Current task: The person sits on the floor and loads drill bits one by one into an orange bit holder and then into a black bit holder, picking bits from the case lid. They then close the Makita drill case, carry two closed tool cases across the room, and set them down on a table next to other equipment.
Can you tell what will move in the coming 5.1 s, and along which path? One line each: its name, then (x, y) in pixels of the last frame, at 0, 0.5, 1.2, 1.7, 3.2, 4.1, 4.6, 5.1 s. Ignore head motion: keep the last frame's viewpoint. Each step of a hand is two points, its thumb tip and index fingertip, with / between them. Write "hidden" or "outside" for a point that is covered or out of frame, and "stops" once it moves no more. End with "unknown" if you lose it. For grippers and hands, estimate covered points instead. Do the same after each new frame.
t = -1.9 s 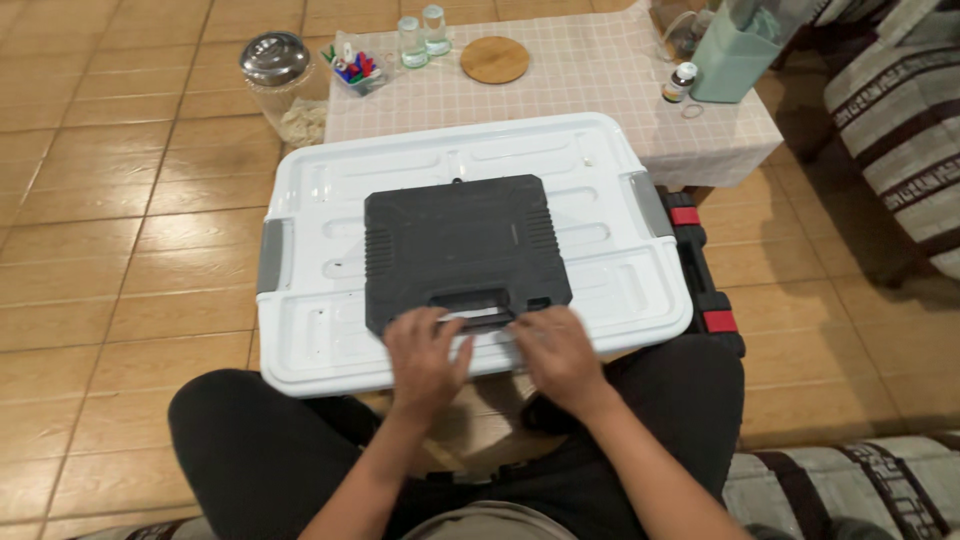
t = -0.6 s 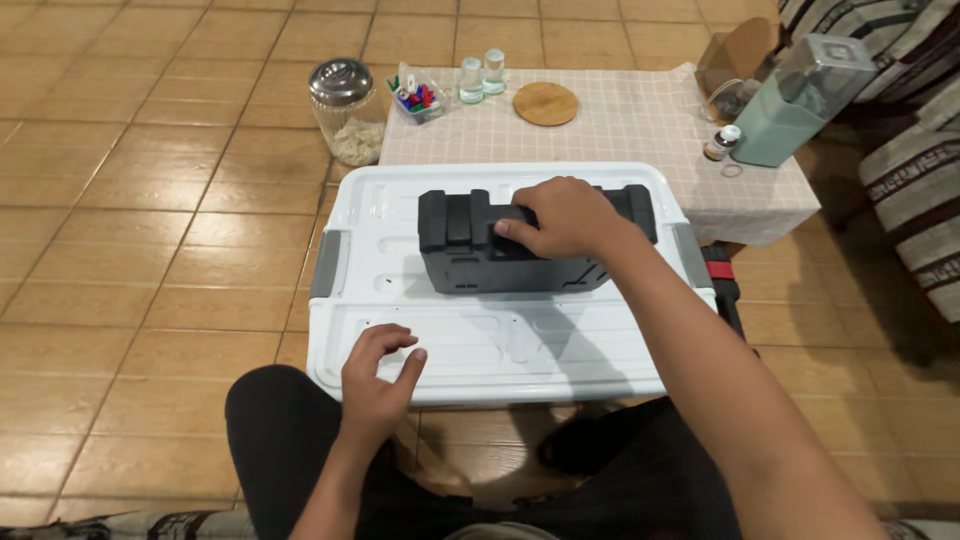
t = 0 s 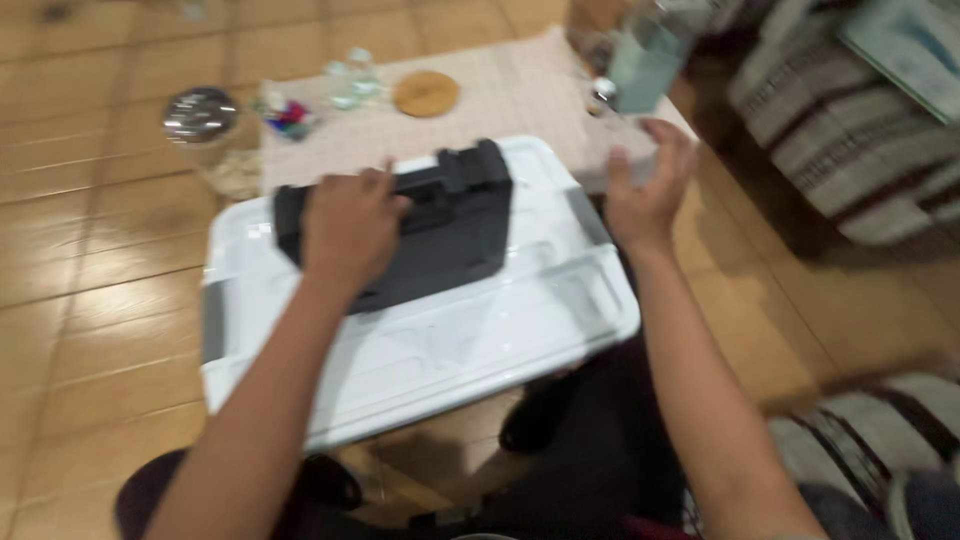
small dark gray tool case: (405, 228) (415, 222) (404, 223) (389, 230) (344, 277) (383, 232) (95, 123) outside
black tool case with red latches: (617, 270) (629, 266) (667, 256) (668, 165) (562, 195) (558, 178) (521, 57) outside
left hand: (404, 204)/(388, 167) (375, 214)/(364, 185) (387, 244)/(373, 207) (389, 207)/(383, 177) (335, 206)/(341, 223) (382, 201)/(402, 231) (94, 64)/(110, 132) outside
right hand: (619, 160)/(644, 135) (633, 245)/(657, 249) (656, 235)/(663, 252) (699, 99)/(691, 126) (530, 119)/(535, 145) (513, 156)/(532, 173) (500, 19)/(526, 69) outside

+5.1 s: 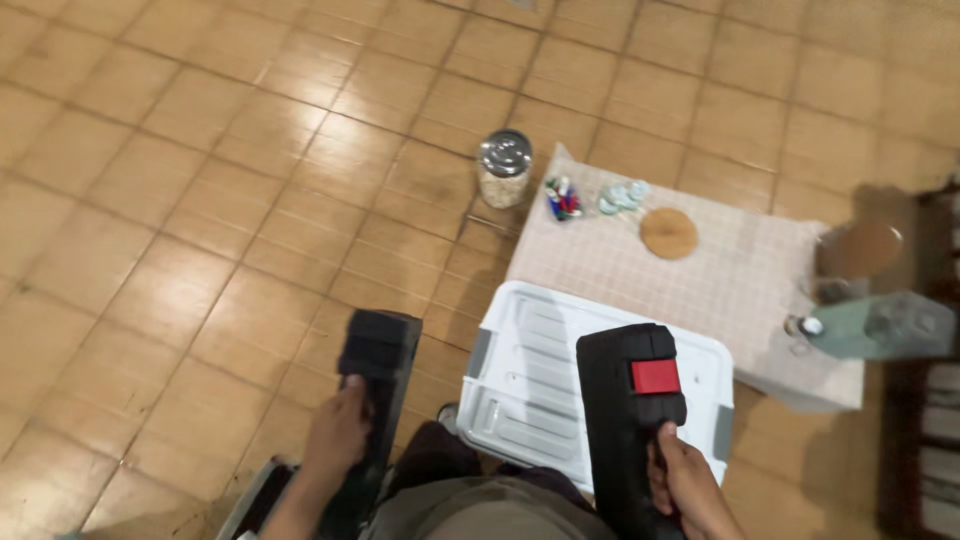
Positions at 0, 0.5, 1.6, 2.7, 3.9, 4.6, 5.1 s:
small dark gray tool case: (367, 420) (257, 364) (251, 102) outside outside outside outside
black tool case with red latches: (636, 435) (525, 343) (449, 139) outside outside outside outside
left hand: (354, 376)/(369, 416) (227, 347)/(246, 382) (254, 68)/(264, 88) outside outside outside outside
right hand: (665, 419)/(651, 459) (555, 330)/(544, 367) (473, 105)/(463, 121) outside outside outside outside

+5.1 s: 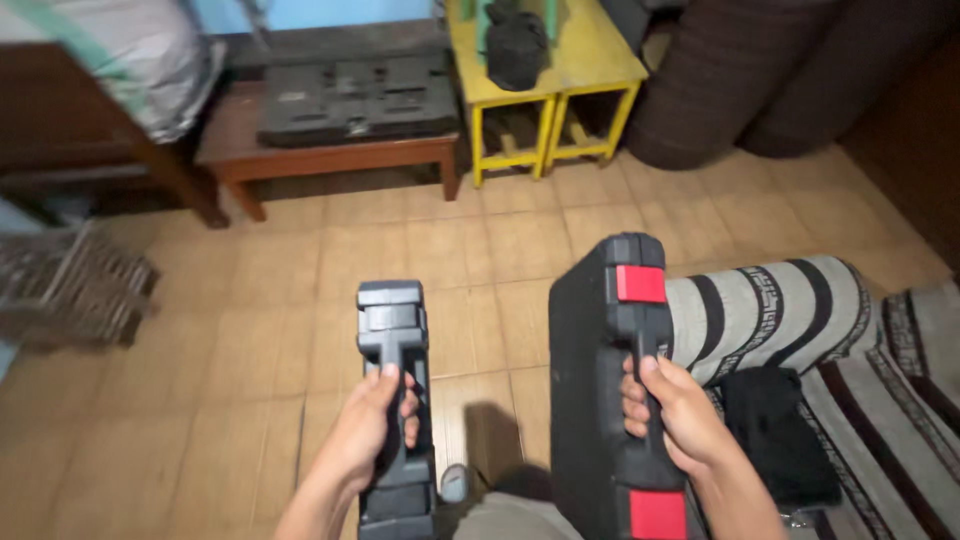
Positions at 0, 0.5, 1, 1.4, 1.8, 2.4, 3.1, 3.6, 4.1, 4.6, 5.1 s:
small dark gray tool case: (396, 413) (479, 180) (571, 95) (617, 101) (615, 135) (603, 143) (583, 181) (583, 204) (623, 185) (675, 185) (680, 205)
black tool case with red latches: (618, 393) (630, 208) (700, 163) (740, 170) (723, 185) (665, 182) (656, 199) (644, 218) (623, 220) (668, 199) (668, 199)
left hand: (393, 366)/(411, 386) (468, 162)/(480, 184) (560, 90)/(567, 107) (591, 121)/(598, 137) (575, 159)/(583, 177) (564, 174)/(570, 190) (553, 210)/(551, 222) (551, 233)/(550, 245) (601, 221)/(598, 231) (660, 205)/(659, 217) (678, 212)/(669, 219)
right hand: (645, 364)/(629, 373) (663, 183)/(647, 194) (722, 149)/(712, 155) (765, 151)/(755, 158) (714, 170)/(715, 181) (657, 171)/(661, 183) (648, 219)/(649, 220) (646, 235)/(645, 236) (628, 239)/(625, 241) (691, 202)/(668, 213) (691, 214)/(668, 223)

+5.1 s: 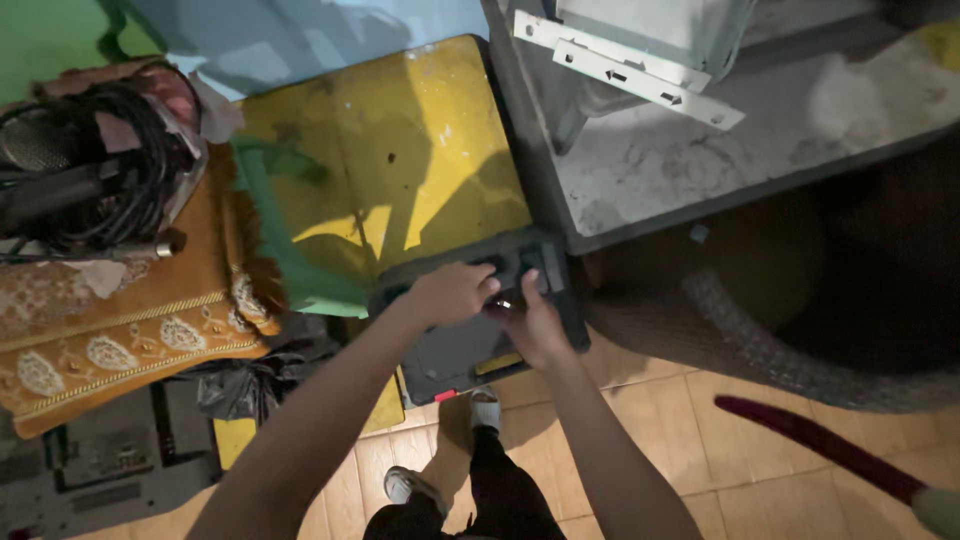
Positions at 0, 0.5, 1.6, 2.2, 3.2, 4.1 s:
small dark gray tool case: (473, 315) (474, 268) (476, 237) (499, 355) hidden hidden
left hand: (497, 282)/(492, 272) (516, 339)/(518, 326) (461, 311)/(423, 290) (286, 522)/(293, 479) outside outside
right hand: (535, 271)/(494, 275) (516, 319)/(564, 276) (526, 298)/(577, 273) (422, 421)/(417, 386) outside outside

